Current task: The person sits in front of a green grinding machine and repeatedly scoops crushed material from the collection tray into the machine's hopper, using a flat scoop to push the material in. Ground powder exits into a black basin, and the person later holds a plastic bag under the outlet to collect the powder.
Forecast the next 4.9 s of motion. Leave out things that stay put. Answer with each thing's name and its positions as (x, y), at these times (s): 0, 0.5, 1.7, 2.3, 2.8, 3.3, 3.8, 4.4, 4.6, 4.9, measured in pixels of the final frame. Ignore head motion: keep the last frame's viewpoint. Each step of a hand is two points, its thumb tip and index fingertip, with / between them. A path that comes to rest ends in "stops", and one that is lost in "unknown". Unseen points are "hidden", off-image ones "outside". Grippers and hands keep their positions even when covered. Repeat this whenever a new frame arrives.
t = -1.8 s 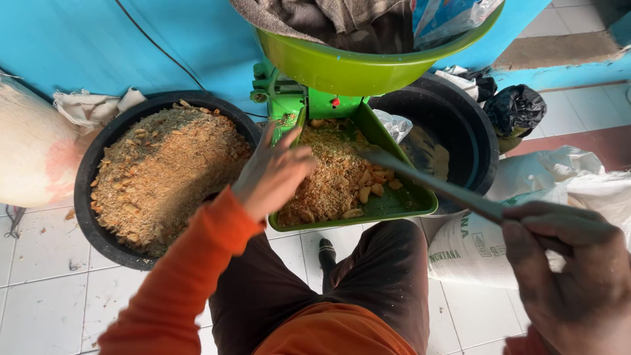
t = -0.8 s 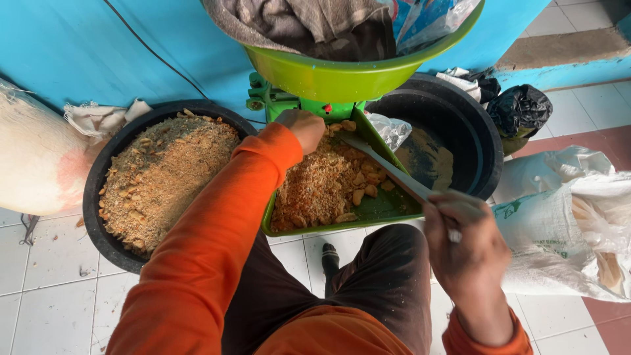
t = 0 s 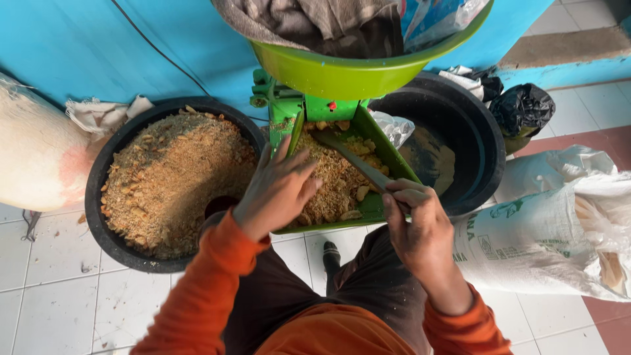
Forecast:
long wooden spatula: (361, 166) (360, 174) (387, 191) (366, 182) (400, 199) (403, 212) (382, 191) (355, 187) (363, 177) (431, 208)
left hand: (319, 184)/(312, 165) (330, 214)/(321, 192) (329, 198)/(322, 173) (331, 198)/(321, 178) (330, 199)/(322, 177) (328, 201)/(320, 179) (327, 201)/(319, 186) (326, 201)/(318, 185) (324, 205)/(317, 188) (335, 198)/(323, 180)
right hand: (393, 204)/(408, 204) (384, 203)/(396, 200) (418, 217)/(431, 218) (387, 217)/(398, 218) (430, 239)/(445, 238) (425, 242)/(441, 245) (409, 227)/(420, 225) (378, 229)/(388, 228) (384, 213)/(390, 208) (472, 238)/(487, 236)

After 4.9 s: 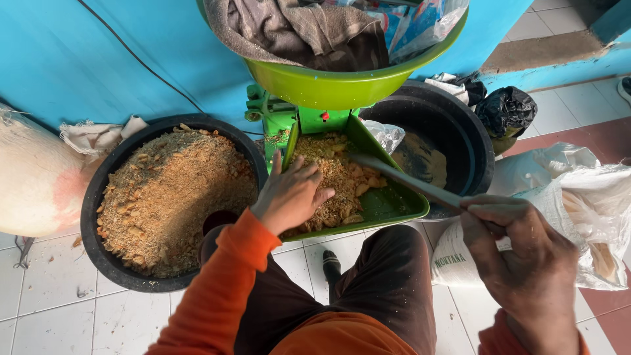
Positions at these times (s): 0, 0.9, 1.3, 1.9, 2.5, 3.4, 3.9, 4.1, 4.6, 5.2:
long wooden spatula: (419, 185) (421, 194) (423, 199) (378, 177) (390, 179) (359, 177) (352, 164) (385, 175) (397, 168) (370, 169)
left hand: (330, 190)/(317, 174) (333, 186)/(334, 191) (324, 152)/(329, 154) (320, 196)/(314, 180) (322, 209)/(318, 192) (315, 200)/(311, 189) (330, 198)/(322, 183) (327, 192)/(319, 175) (335, 203)/(322, 182) (334, 212)/(321, 192)
right hand: (458, 210)/(471, 206) (468, 235)/(479, 224) (473, 243)/(484, 231) (393, 204)/(403, 199) (424, 214)/(440, 205) (384, 205)/(393, 201) (360, 195)/(364, 188) (418, 204)/(424, 198) (435, 202)/(441, 195) (381, 195)/(387, 188)

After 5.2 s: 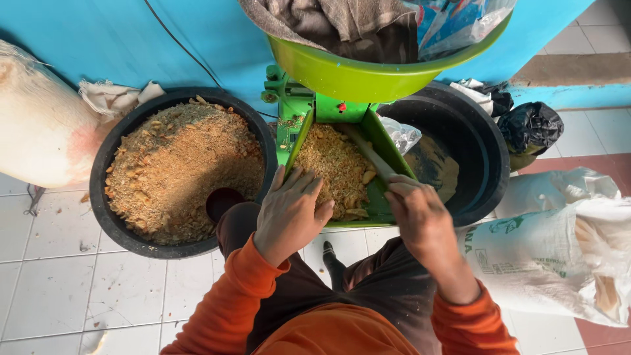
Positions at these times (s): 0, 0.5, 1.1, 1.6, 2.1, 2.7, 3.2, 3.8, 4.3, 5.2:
long wooden spatula: (377, 162) (373, 166) (399, 185) (400, 203) (400, 203) (397, 192) (408, 198) (384, 184) (390, 191) (375, 185)
left hand: (330, 203)/(320, 180) (336, 206)/(325, 185) (337, 214)/(325, 195) (333, 221)/(324, 200) (349, 215)/(337, 184) (351, 214)/(340, 184) (349, 213)/(336, 184) (346, 211)/(335, 190) (338, 214)/(327, 192) (332, 218)/(329, 205)
right hand: (384, 192)/(392, 185) (395, 209)/(401, 200) (435, 229)/(442, 218) (427, 249)/(441, 240) (424, 243)/(443, 238) (410, 231)/(423, 223) (420, 235)/(436, 231) (387, 223)/(397, 216) (387, 233)/(399, 223) (382, 221)/(390, 216)

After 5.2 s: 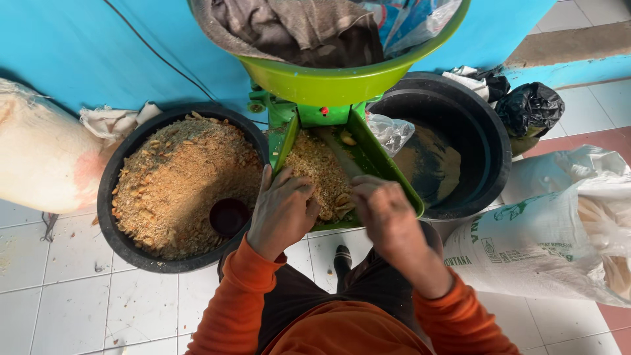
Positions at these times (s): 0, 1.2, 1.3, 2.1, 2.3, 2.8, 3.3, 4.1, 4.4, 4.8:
long wooden spatula: (344, 161) (379, 192) (364, 182) (337, 182) (339, 192) (334, 194) (335, 209) (332, 180) (400, 190) (374, 185)
left hand: (313, 202)/(310, 189) (301, 156)/(306, 149) (301, 163)/(303, 157) (303, 188)/(302, 172) (307, 189)/(306, 172) (306, 193)/(305, 174) (308, 195)/(308, 168) (310, 197)/(307, 179) (303, 197)/(296, 198) (312, 181)/(307, 182)
right hand: (356, 197)/(361, 191) (408, 230)/(416, 216) (391, 221)/(396, 208) (352, 222)/(360, 217) (350, 233)/(356, 229) (340, 236)/(346, 234) (352, 240)/(364, 243) (341, 214)/(346, 210) (457, 233)/(469, 227) (409, 215)/(417, 211)

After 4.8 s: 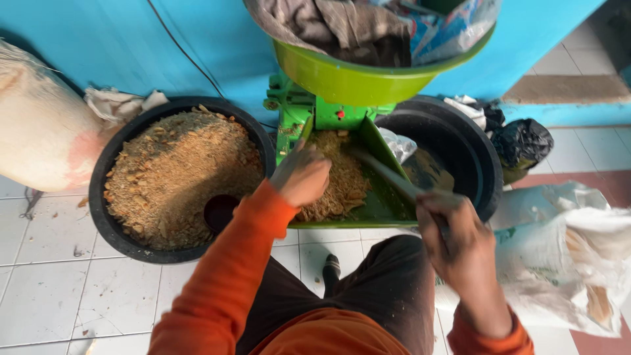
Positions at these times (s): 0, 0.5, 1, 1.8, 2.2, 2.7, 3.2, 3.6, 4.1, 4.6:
long wooden spatula: (392, 178) (364, 177) (383, 179) (391, 174) (370, 162) (425, 177) (383, 173) (378, 170) (382, 174) (367, 175)
left hand: (323, 176)/(317, 176) (319, 179)/(318, 166) (315, 186)/(308, 188) (332, 203)/(324, 188) (329, 209)/(335, 194) (324, 157)/(324, 157) (309, 207)/(307, 197) (314, 188)/(308, 184) (321, 147)/(322, 138) (311, 169)/(313, 147)
right hand: (424, 210)/(434, 206) (384, 214)/(394, 207) (423, 221)/(434, 216) (425, 212)/(429, 204) (378, 185)/(382, 183) (478, 219)/(486, 211) (405, 209)/(410, 204) (391, 202)/(396, 196) (395, 199)/(401, 197) (397, 216)/(401, 212)

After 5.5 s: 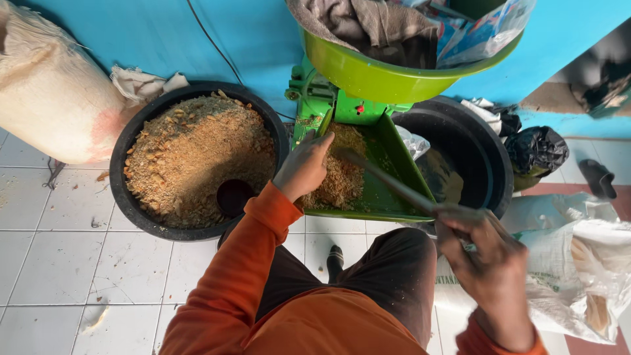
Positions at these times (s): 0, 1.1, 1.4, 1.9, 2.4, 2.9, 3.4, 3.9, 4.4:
long wooden spatula: (402, 190) (383, 170) (383, 169) (401, 182) (388, 174) (364, 162) (379, 159) (396, 184) (375, 161)
left hand: (323, 157)/(333, 132) (330, 170)/(325, 164) (328, 170)/(326, 162) (310, 178)/(312, 174) (310, 179)/(308, 178) (314, 154)/(307, 163) (324, 178)/(322, 175) (326, 141)/(319, 147) (325, 178)/(323, 168)
right hand: (439, 227)/(446, 220) (402, 207)/(406, 198) (404, 213)/(405, 209) (438, 220)/(447, 215) (408, 206)/(417, 202) (371, 197)/(376, 193) (395, 186)/(402, 183) (421, 216)/(425, 206) (385, 194)/(396, 194)

